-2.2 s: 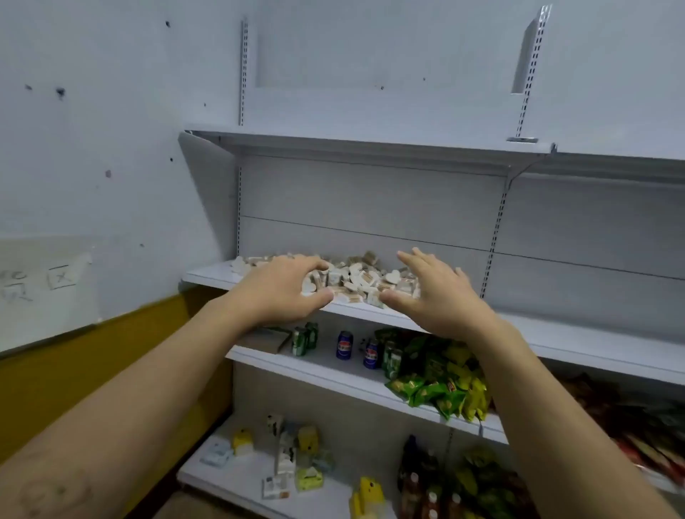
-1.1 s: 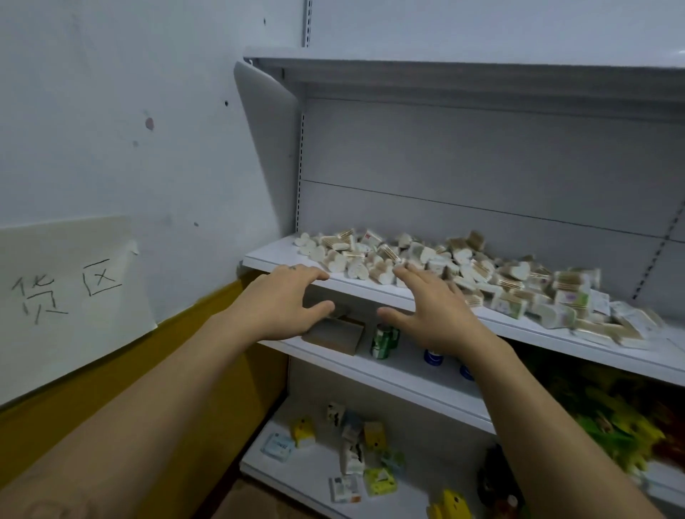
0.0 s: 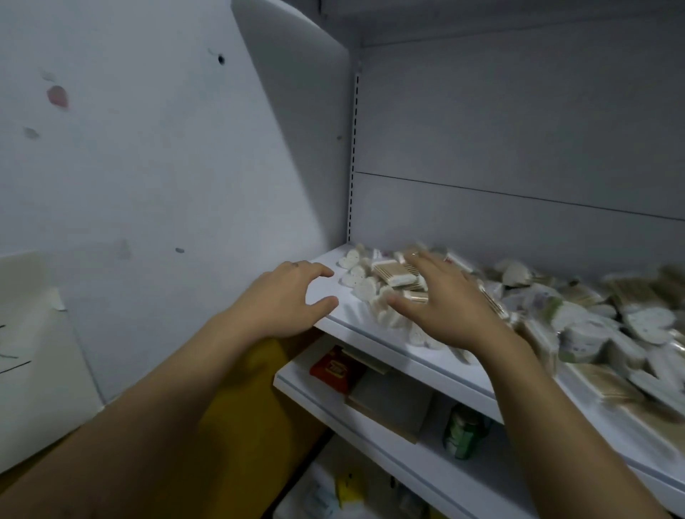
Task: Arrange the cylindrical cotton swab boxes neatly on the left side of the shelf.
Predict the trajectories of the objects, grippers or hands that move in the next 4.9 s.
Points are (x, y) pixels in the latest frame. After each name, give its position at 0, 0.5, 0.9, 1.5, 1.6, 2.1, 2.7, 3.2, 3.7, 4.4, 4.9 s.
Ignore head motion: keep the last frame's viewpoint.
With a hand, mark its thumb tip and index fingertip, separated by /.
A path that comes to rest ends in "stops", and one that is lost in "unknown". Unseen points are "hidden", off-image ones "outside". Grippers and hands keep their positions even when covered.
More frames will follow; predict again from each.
heart-shaped cotton swab box: (349, 259) (349, 259) (349, 259) (349, 259) (349, 259) (349, 259) (355, 248) (354, 224) (364, 236) (355, 228) (349, 222)
left hand: (338, 294)/(336, 266) (310, 256)/(311, 236) (325, 239)/(330, 224) (390, 224)/(395, 209) (393, 222)/(396, 208) (361, 237)/(359, 228) (364, 256)/(360, 239) (356, 219)/(352, 218) (370, 233)/(366, 226) (377, 226)/(377, 221) (354, 267)/(365, 255)
right hand: (386, 292)/(403, 247) (347, 254)/(364, 222) (344, 244)/(366, 218) (408, 227)/(430, 198) (408, 228)/(427, 199) (373, 237)/(383, 214) (365, 260)/(368, 243) (359, 235)/(356, 213) (375, 238)/(376, 224) (361, 234)/(364, 214) (359, 269)/(360, 255)

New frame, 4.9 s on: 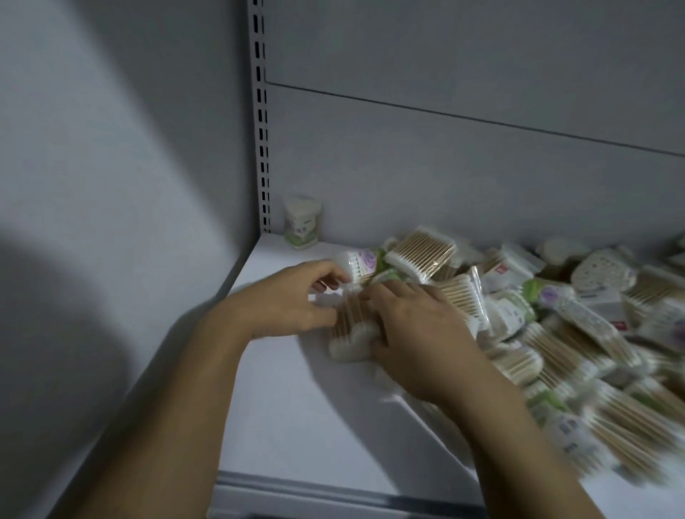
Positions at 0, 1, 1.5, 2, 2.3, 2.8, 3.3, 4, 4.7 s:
heart-shaped cotton swab box: (353, 324) (332, 220) (334, 223) (337, 217) stops
heart-shaped cotton swab box: (362, 264) (362, 264) (362, 264) (362, 264) (364, 265) (332, 241) (298, 242) (291, 232) (294, 233)
left hand: (346, 317)/(353, 281) (305, 234)/(305, 227) (302, 261)/(294, 225) (302, 251)/(292, 216) (367, 290)/(370, 247) (310, 227)/(309, 221) (282, 224)/(283, 217) (293, 253)/(274, 217) (399, 321)/(394, 250)
right hand: (372, 330)/(357, 293) (333, 223)/(331, 183) (336, 232)/(343, 206) (340, 233)/(341, 184) (376, 255)/(360, 220) (341, 233)/(332, 200) (297, 248)/(293, 218) (292, 244)/(293, 216) (408, 254)/(387, 245)

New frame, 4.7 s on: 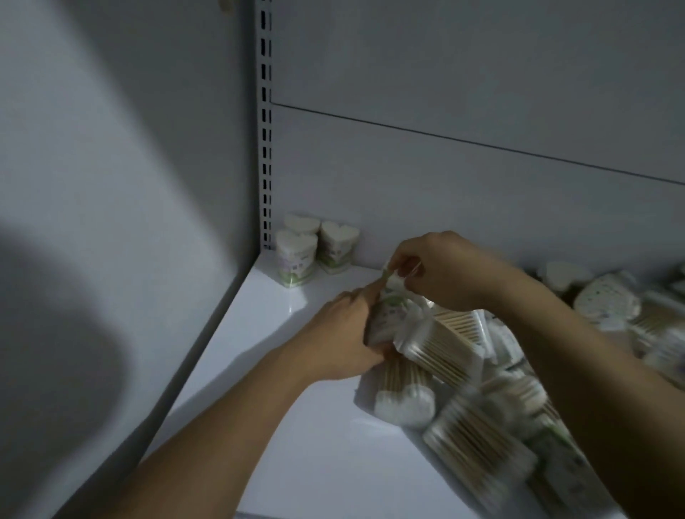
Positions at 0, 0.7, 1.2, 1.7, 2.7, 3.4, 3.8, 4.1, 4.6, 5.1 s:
heart-shaped cotton swab box: (392, 318) (342, 238) (386, 218) (370, 252) (376, 246) stops
heart-shaped cotton swab box: hidden hidden hidden hidden (414, 281) (387, 283) (339, 257) (342, 269) (328, 268) (331, 263)
flat cotton swab packet with red logo: (404, 279) (404, 279) (404, 279) (404, 279) (392, 298) (371, 334) stops
left hand: (398, 345)/(394, 272) (370, 267)/(328, 233) (324, 266)/(313, 229) (322, 273)/(314, 227) (360, 300)/(371, 280) (361, 297)/(354, 301) (358, 285)/(331, 227) (310, 265)/(293, 216) (303, 277)/(301, 232) (310, 284)/(309, 231)
right hand: (408, 277)/(388, 267) (338, 233)/(348, 230) (384, 230)/(388, 190) (378, 247)/(376, 238) (418, 247)/(400, 240) (393, 295)/(408, 276) (336, 270)/(348, 245) (335, 269)/(347, 231) (328, 284)/(333, 274) (326, 281)/(323, 255)

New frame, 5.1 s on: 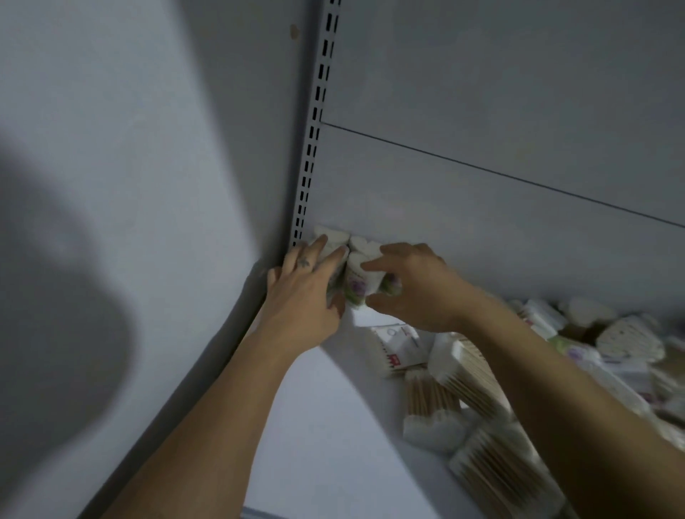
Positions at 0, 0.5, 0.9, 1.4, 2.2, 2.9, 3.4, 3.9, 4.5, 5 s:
heart-shaped cotton swab box: hidden (489, 307) (489, 307) (489, 307) (487, 262) (435, 252) (407, 285) (407, 289) (418, 288) (418, 288)
flat cotton swab packet with red logo: (469, 375) (469, 369) (469, 364) (514, 369) (509, 376) (509, 376) (509, 376) (509, 376) (509, 376) (523, 367)
left hand: (341, 295)/(344, 244) (404, 360)/(403, 318) (467, 388)/(470, 329) (472, 320)/(472, 298) (479, 241)/(484, 217) (415, 252)/(421, 228) (366, 287)/(367, 268) (373, 293)/(376, 268) (437, 334)/(434, 329) (489, 362)/(479, 334)
right hand: (361, 295)/(358, 269) (412, 355)/(432, 309) (449, 385)/(460, 319) (542, 350)/(530, 335) (577, 268)/(575, 230) (434, 250)/(432, 207) (394, 300)/(407, 256) (409, 319)/(408, 263) (503, 363)/(494, 302) (510, 384)/(524, 311)

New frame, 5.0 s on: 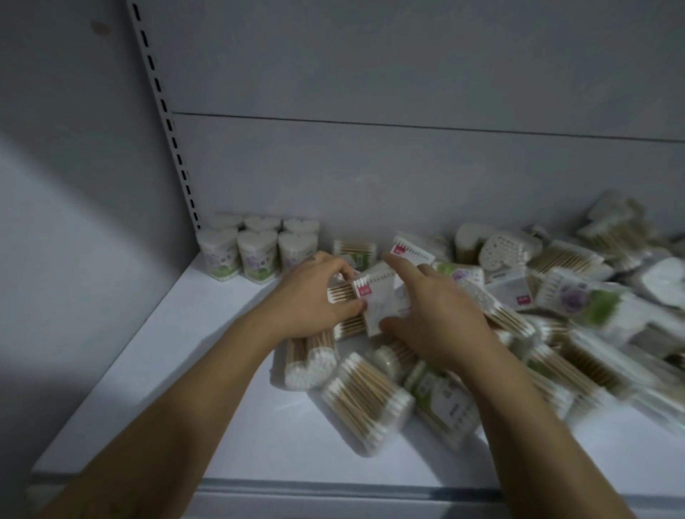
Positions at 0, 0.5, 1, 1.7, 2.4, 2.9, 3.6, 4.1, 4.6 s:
heart-shaped cotton swab box: (354, 255) (354, 255) hidden hidden (339, 196) (210, 281) (211, 264) (208, 272) (208, 272)
heart-shaped cotton swab box: (310, 358) (310, 358) (310, 358) (310, 358) (310, 358) hidden hidden (301, 365) (257, 326)
flat cotton swab packet with red logo: (382, 299) (405, 230) (423, 211) (439, 247) stops
left hand: (365, 303)/(357, 280) (347, 257)/(345, 229) (374, 272)/(364, 264) (352, 265)/(345, 266) (330, 199)/(325, 165) (223, 270)/(204, 247) (231, 280)/(196, 246) (315, 413)/(305, 323) (218, 290)/(270, 301)
right hand: (379, 317)/(384, 248) (409, 222)/(420, 204) (430, 201)/(430, 182) (361, 265)/(354, 245) (358, 176)/(352, 202) (245, 317)/(263, 284) (265, 374)/(272, 345) (323, 314)/(297, 302) (280, 356)/(273, 285)

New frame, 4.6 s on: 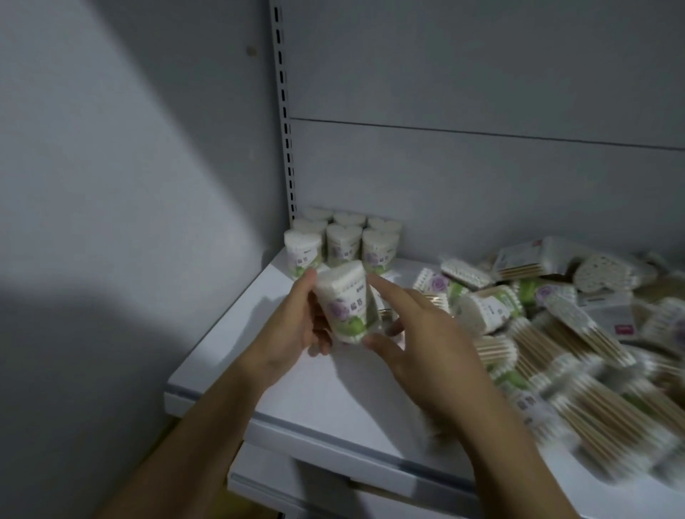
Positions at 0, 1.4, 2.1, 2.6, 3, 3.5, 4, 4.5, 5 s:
heart-shaped cotton swab box: (345, 302) (345, 256) (337, 258) stops
oval cotton swab box: (439, 430) (439, 430) (439, 430) (431, 398) (430, 367) (389, 283) (361, 245) (381, 265) (382, 267)
left hand: (315, 266)/(354, 284) (349, 255)/(347, 231) (391, 322)/(386, 298) (454, 361)/(462, 339) (439, 404)/(446, 326) (358, 260)/(364, 246) (365, 246)/(370, 205) (387, 265)/(384, 232) (391, 268)/(378, 242)
right hand: (362, 331)/(364, 268) (397, 323)/(395, 310) (404, 351)/(413, 333) (426, 395)/(422, 335) (453, 341)/(437, 317) (370, 287)/(391, 243) (360, 295)/(382, 249) (393, 324)/(388, 294) (385, 308)/(393, 280)

